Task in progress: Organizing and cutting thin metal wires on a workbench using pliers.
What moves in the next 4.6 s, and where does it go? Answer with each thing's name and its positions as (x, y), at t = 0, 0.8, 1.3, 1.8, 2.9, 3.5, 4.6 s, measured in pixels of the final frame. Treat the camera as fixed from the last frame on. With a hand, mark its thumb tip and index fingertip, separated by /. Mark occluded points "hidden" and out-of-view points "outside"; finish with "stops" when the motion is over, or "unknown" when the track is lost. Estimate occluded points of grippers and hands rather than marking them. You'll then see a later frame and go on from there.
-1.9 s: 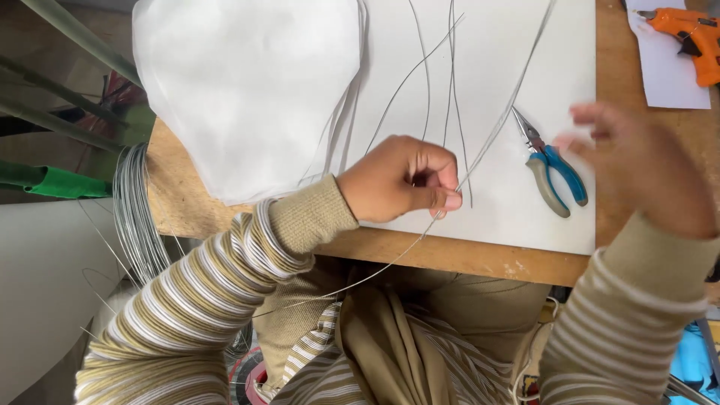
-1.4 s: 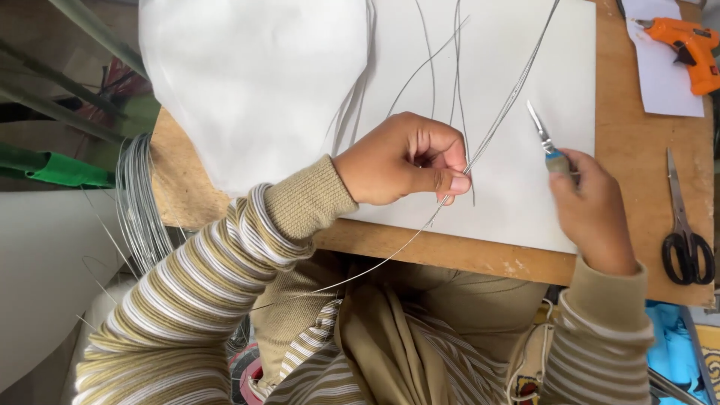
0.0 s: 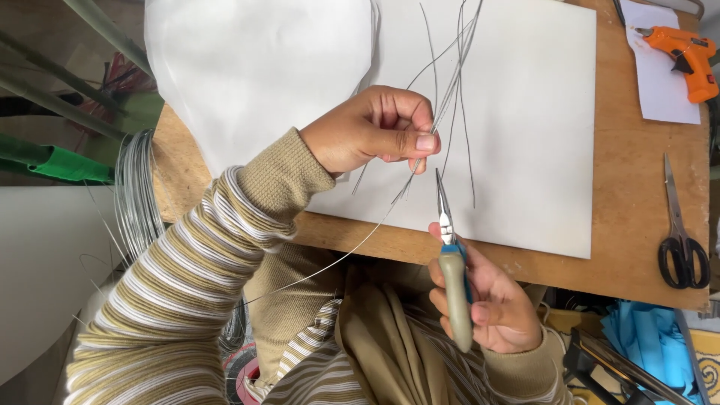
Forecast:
blue and grey needle-nose pliers: (451, 252) (474, 279) (463, 283) (447, 274) (428, 270) (432, 261) (425, 246)
bundle of thin metal wires: (447, 99) (465, 101) (483, 106) (489, 154) (468, 150) (468, 145) (452, 127)
left hand: (435, 145)/(418, 150) (444, 163)/(429, 170) (455, 181)/(437, 186) (464, 217)/(448, 217) (441, 215)/(430, 215) (439, 211)/(428, 215) (414, 187)/(412, 195)
right hand: (477, 310)/(433, 229) (552, 317)/(465, 301) (535, 310)/(465, 306) (504, 279)/(443, 300) (432, 303)/(401, 269) (442, 288)/(406, 256) (435, 258)/(414, 242)

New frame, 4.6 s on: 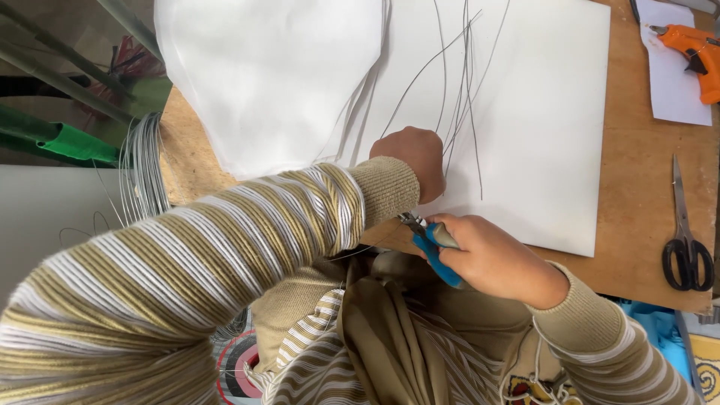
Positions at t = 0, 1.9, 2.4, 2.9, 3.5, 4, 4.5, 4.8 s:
blue and grey needle-nose pliers: (430, 236) (545, 133) (549, 140) stops
bundle of thin metal wires: (462, 118) (417, 15) (333, 75) (309, 215) (361, 248) (368, 269) (390, 257) (401, 235)
left hand: (421, 178)/(419, 186) (430, 27)/(413, 52) (342, 47)/(334, 67) (307, 235)/(304, 243) (345, 255)/(348, 267) (322, 287)/(327, 293) (348, 276)/(348, 275) (431, 240)/(424, 238)
right hand: (440, 249)/(419, 233) (528, 139)/(554, 131) (269, 206)/(253, 165) (394, 226)/(391, 218) (528, 164)/(522, 163) (535, 172)/(527, 169) (546, 172)/(543, 176) (543, 175)/(535, 174)

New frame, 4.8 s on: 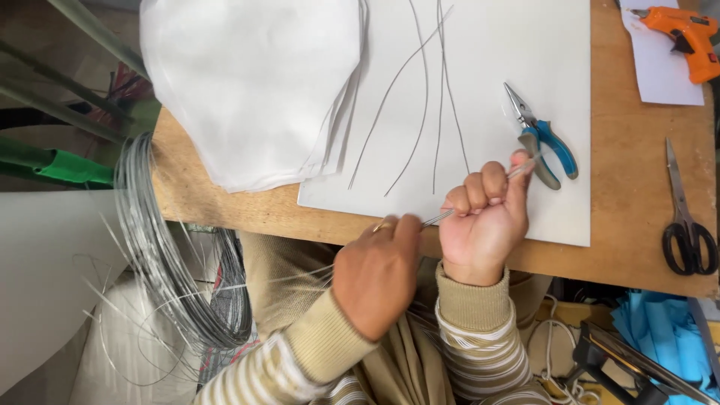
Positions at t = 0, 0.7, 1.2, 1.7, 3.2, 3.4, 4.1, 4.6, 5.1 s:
bundle of thin metal wires: (388, 236) (390, 213) (411, 198) (376, 207) (367, 211) (354, 219) stops
left hand: (418, 240)/(411, 238) (382, 215)/(384, 218) (301, 254)/(319, 225) (433, 192)/(432, 144) (427, 188)/(428, 197) (426, 187)/(427, 198) (431, 188)/(430, 192) (431, 183)/(431, 190) (435, 190)/(434, 195)
right hand: (525, 168)/(517, 167) (483, 183)/(465, 146) (494, 151)/(475, 156) (457, 165)/(443, 169) (483, 169)/(494, 154) (479, 172)/(499, 147) (469, 181)/(481, 164) (475, 179)/(472, 167) (482, 178)/(479, 177)

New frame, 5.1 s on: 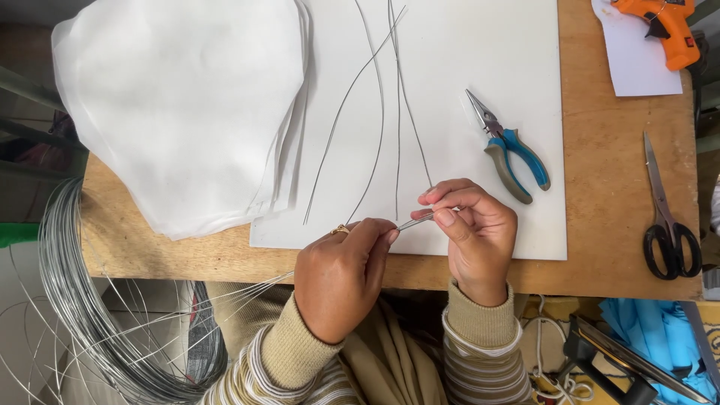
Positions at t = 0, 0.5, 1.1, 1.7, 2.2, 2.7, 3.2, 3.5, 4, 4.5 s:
bundle of thin metal wires: (304, 268) (309, 264) (308, 267) (313, 267) (313, 268) (312, 270) (310, 271) (310, 271) (304, 271) (345, 269)
left hand: (388, 230)/(388, 233) (382, 229)/(385, 231) (387, 234)/(389, 242) (395, 233)/(395, 241) (398, 235)/(396, 241) (393, 238)/(393, 246) (390, 239)/(387, 250) (389, 238)/(387, 249) (387, 234)/(385, 241) (406, 250)/(413, 245)
right hand: (439, 209)/(436, 208) (442, 210)/(437, 193) (439, 215)/(435, 206) (440, 220)/(442, 213) (441, 217)/(441, 214) (441, 218)/(436, 213) (443, 216)/(439, 211) (443, 219)/(449, 189) (428, 222)/(443, 200) (442, 234)/(431, 242)

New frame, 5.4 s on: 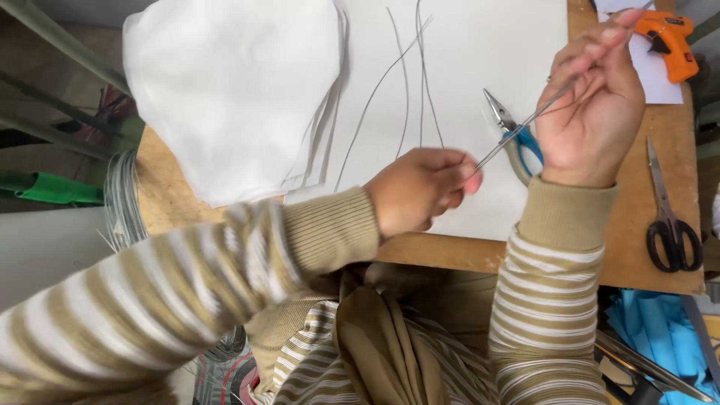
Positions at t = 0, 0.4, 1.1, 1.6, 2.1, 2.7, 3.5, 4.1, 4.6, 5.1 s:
blue and grey needle-nose pliers: (516, 136) (516, 136) (516, 136) (516, 136) (520, 138) (512, 151) (481, 212) (459, 220) (424, 231) (424, 231)
bundle of thin metal wires: (506, 139) (510, 118) (491, 129) (486, 114) (474, 105) (453, 87) (438, 85) (471, 89) (479, 102) (478, 104)
left hand: (471, 165)/(467, 197) (527, 85)/(539, 98) (526, 89)/(526, 114) (510, 73)/(515, 90) (495, 70)/(496, 83) (476, 48)/(476, 59) (455, 45)/(457, 55) (494, 69)/(493, 89) (491, 81)/(497, 103) (485, 92)/(495, 109)
right hand: (620, 37)/(631, 12) (497, 160)/(464, 153) (435, 194)/(426, 183) (438, 190)/(436, 174) (514, 160)/(533, 148) (543, 168)/(514, 166) (492, 284)/(481, 191) (477, 311)/(448, 204) (448, 300)/(413, 216) (466, 264)/(433, 233)

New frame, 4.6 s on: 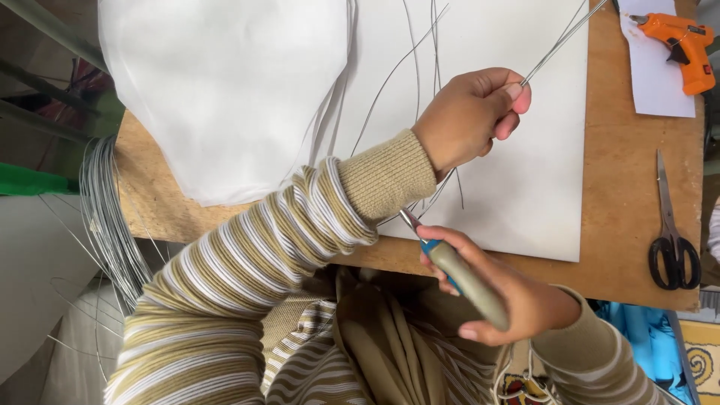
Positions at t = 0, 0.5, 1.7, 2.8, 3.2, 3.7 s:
blue and grey needle-nose pliers: (436, 251) (438, 255) (432, 215) (416, 210) (437, 222) (426, 213)
bundle of thin metal wires: (501, 110) (496, 110) (466, 92) (454, 86) stops
left hand: (517, 89)/(521, 114) (505, 98)/(515, 117) (464, 83)/(484, 88) (454, 67)/(474, 76) (455, 66)/(477, 74) (455, 60)/(477, 74)
right hand: (460, 328)/(423, 231) (485, 294)/(446, 252) (458, 235)/(439, 234) (436, 230)/(452, 237) (457, 243)/(477, 249) (446, 232)/(460, 241)

